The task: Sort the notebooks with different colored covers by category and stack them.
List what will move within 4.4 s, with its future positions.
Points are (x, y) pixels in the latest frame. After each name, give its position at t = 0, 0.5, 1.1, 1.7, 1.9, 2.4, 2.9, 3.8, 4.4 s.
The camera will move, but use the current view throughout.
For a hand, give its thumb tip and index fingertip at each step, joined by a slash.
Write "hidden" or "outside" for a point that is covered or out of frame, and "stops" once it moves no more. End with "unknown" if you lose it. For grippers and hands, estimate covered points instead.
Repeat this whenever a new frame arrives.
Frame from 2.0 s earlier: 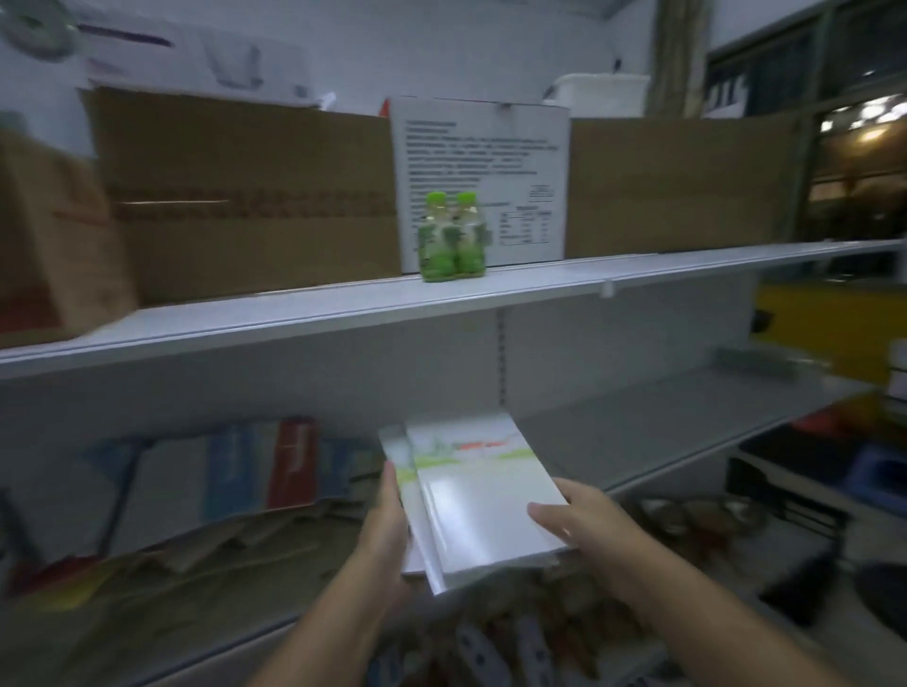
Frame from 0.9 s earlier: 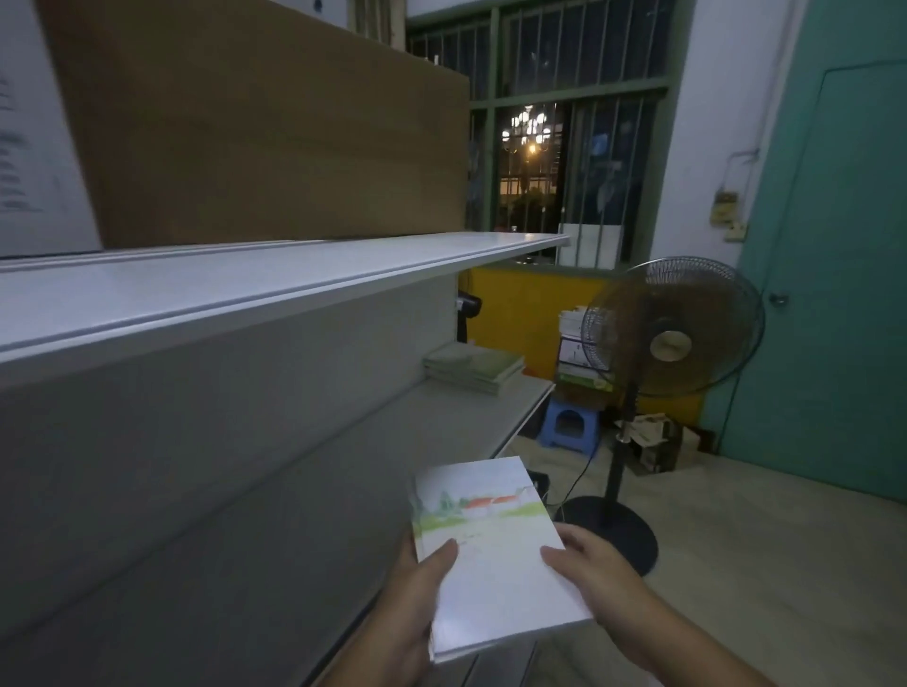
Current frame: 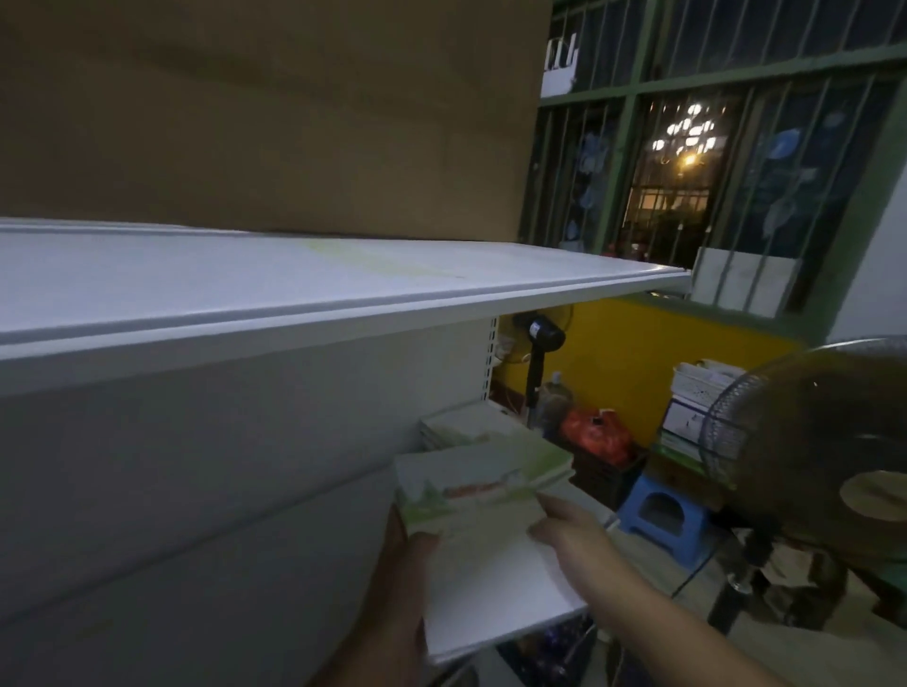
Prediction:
white notebooks with landscape covers: (489, 545) (508, 443) (504, 444) hidden hidden hidden hidden hidden hidden
left hand: (449, 531)/(436, 483) (495, 440)/(475, 442) (495, 444)/(492, 437) unknown
right hand: (536, 536)/(510, 509) (540, 425)/(522, 426) (528, 427)/(512, 419) outside unknown

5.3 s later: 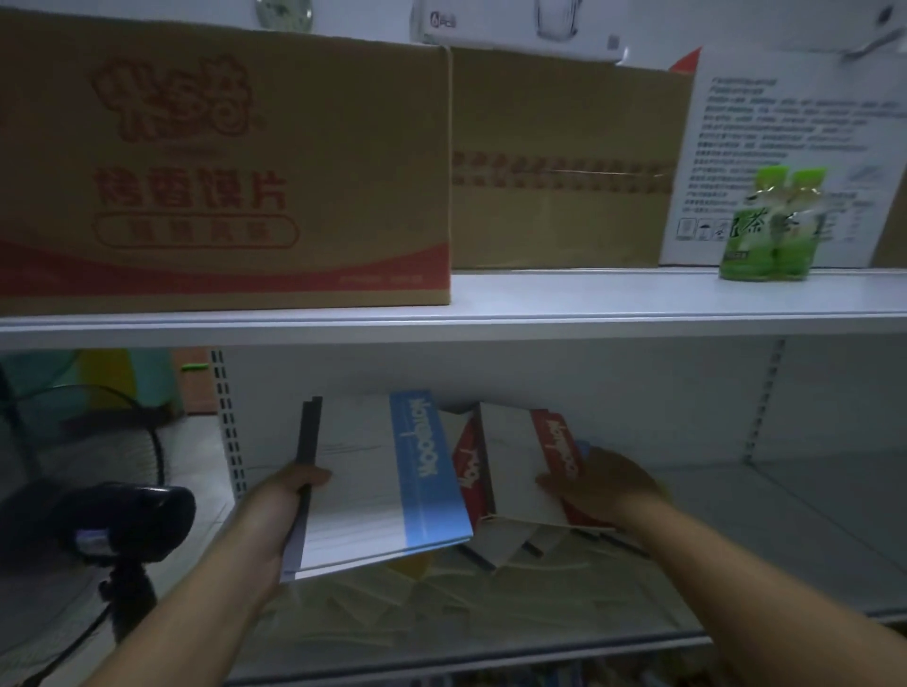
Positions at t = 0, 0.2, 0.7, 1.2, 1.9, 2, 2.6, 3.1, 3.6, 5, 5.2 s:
white notebook with blue stripe: (371, 567) (385, 566) (610, 567) hidden hidden hidden hidden hidden hidden hidden hidden
white notebook with blue stripe: (380, 482) (399, 480) (618, 502) outside outside outside hidden hidden hidden hidden hidden
white notebook with red stripe: (527, 465) (540, 461) (685, 476) outside outside outside outside outside outside hidden hidden
left hand: (328, 476)/(342, 473) (348, 470)/(366, 457) (618, 452)/(602, 450) outside outside outside outside outside outside outside outside
right hand: (536, 473)/(563, 455) (552, 461)/(571, 460) (731, 479)/(721, 472) outside outside outside outside outside outside outside outside/(880, 574)

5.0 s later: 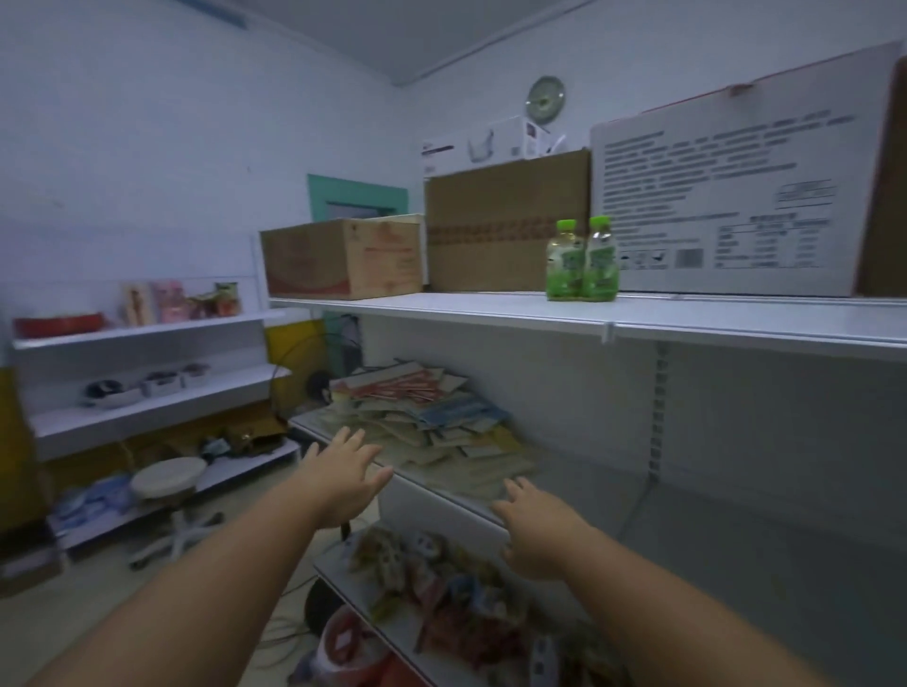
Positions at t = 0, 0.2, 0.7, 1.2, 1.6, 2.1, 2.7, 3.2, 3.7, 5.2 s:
white notebook with red stripe: (380, 378) (380, 378) (380, 378) (380, 378) (363, 362) (336, 364) (327, 375) (325, 394) (303, 404) hidden
white notebook with red stripe: hidden hidden hidden (309, 337) (309, 337) (309, 337) (290, 326) (267, 339) (252, 345) (419, 651)
white notebook with red stripe: hidden hidden hidden hidden hidden (338, 364) (338, 364) (338, 364) (328, 357) (468, 589)
left hand: (394, 462)/(382, 439) (377, 429)/(368, 409) (334, 413)/(329, 399) (316, 390)/(325, 386) (316, 361)/(329, 375) (314, 369)/(320, 356) (308, 361)/(314, 368) (303, 368)/(309, 359) (289, 372)/(296, 366) (498, 541)/(507, 603)
right hand: (504, 536)/(488, 491) (463, 488)/(461, 462) (405, 438)/(405, 434) (350, 398)/(359, 390) (371, 357)/(366, 354) (349, 379)/(377, 369) (348, 353)/(346, 353) (331, 375)/(350, 378) (335, 365)/(346, 377) (511, 671)/(524, 609)

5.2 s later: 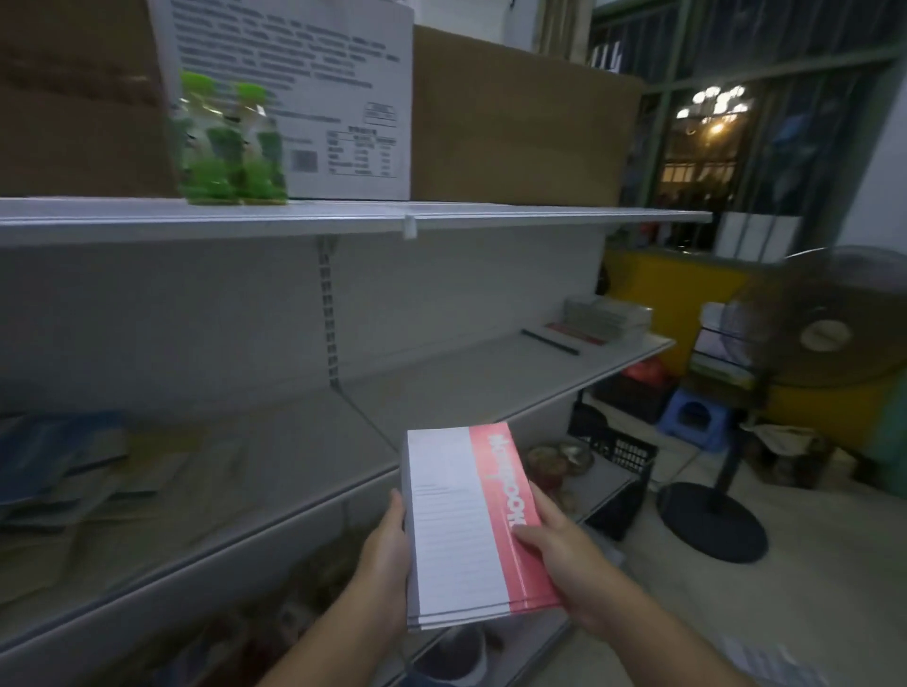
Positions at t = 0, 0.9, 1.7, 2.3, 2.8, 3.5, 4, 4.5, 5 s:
white notebook with red stripe: (475, 520) (535, 366) (532, 349) (528, 352) (521, 349) stops
left hand: (402, 485)/(454, 516) (562, 373)/(520, 355) (555, 358)/(525, 354) (543, 362)/(524, 361) (338, 396)/(282, 380) outside outside outside unknown
right hand: (517, 534)/(497, 488) (567, 359)/(556, 360) (559, 354)/(538, 344) (550, 360)/(545, 353) (424, 422)/(391, 398) outside outside outside outside

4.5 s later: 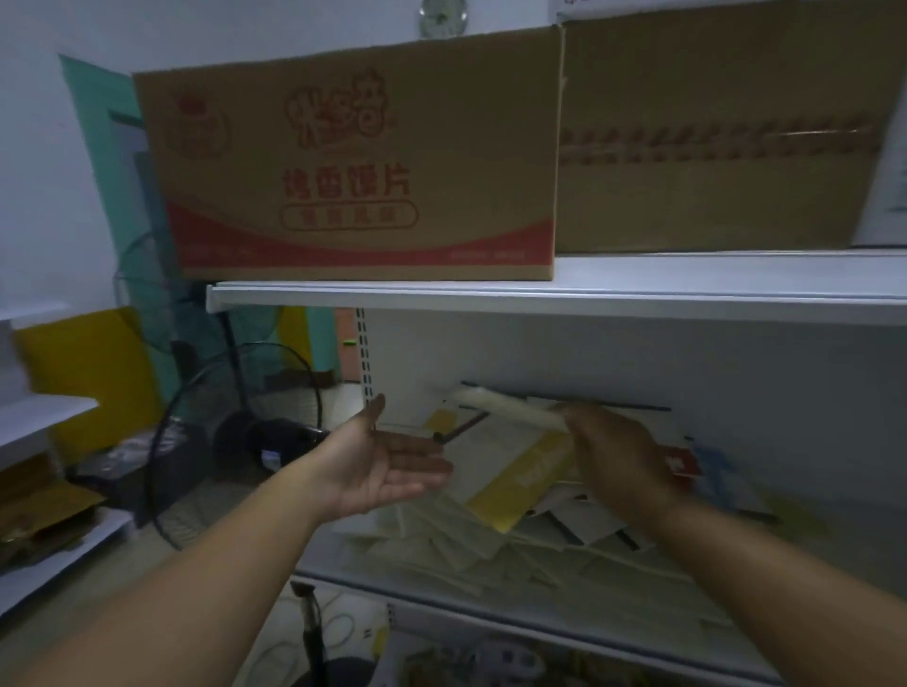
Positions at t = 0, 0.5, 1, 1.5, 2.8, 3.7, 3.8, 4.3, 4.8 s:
white notebook with yellow stripe: (517, 409) (368, 473) (343, 449) (343, 399) hidden hidden hidden hidden hidden
white notebook with yellow stripe: (503, 470) (503, 470) (497, 400) (410, 461) hidden hidden hidden hidden hidden
white notebook with red stripe: (659, 442) (659, 442) (659, 442) (608, 444) outside outside outside outside outside
left hand: (392, 397)/(441, 452) (347, 482)/(374, 474) (326, 460)/(338, 448) (373, 450)/(384, 430) outside outside outside outside outside
right hand: (561, 424)/(543, 410) (481, 484)/(462, 462) (537, 437)/(518, 419) (512, 436)/(554, 417) outside outside outside outside outside

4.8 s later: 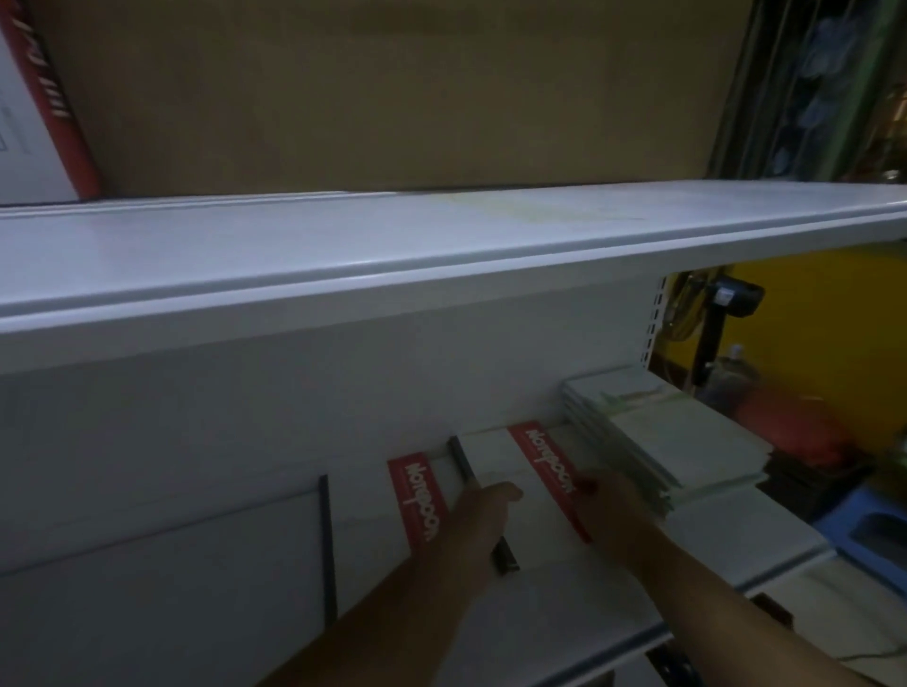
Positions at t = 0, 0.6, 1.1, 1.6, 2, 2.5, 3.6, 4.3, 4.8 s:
left hand: (520, 493)/(512, 489) (456, 504)/(467, 498) unknown
right hand: (577, 495)/(565, 486) (570, 499)/(568, 486) outside unknown

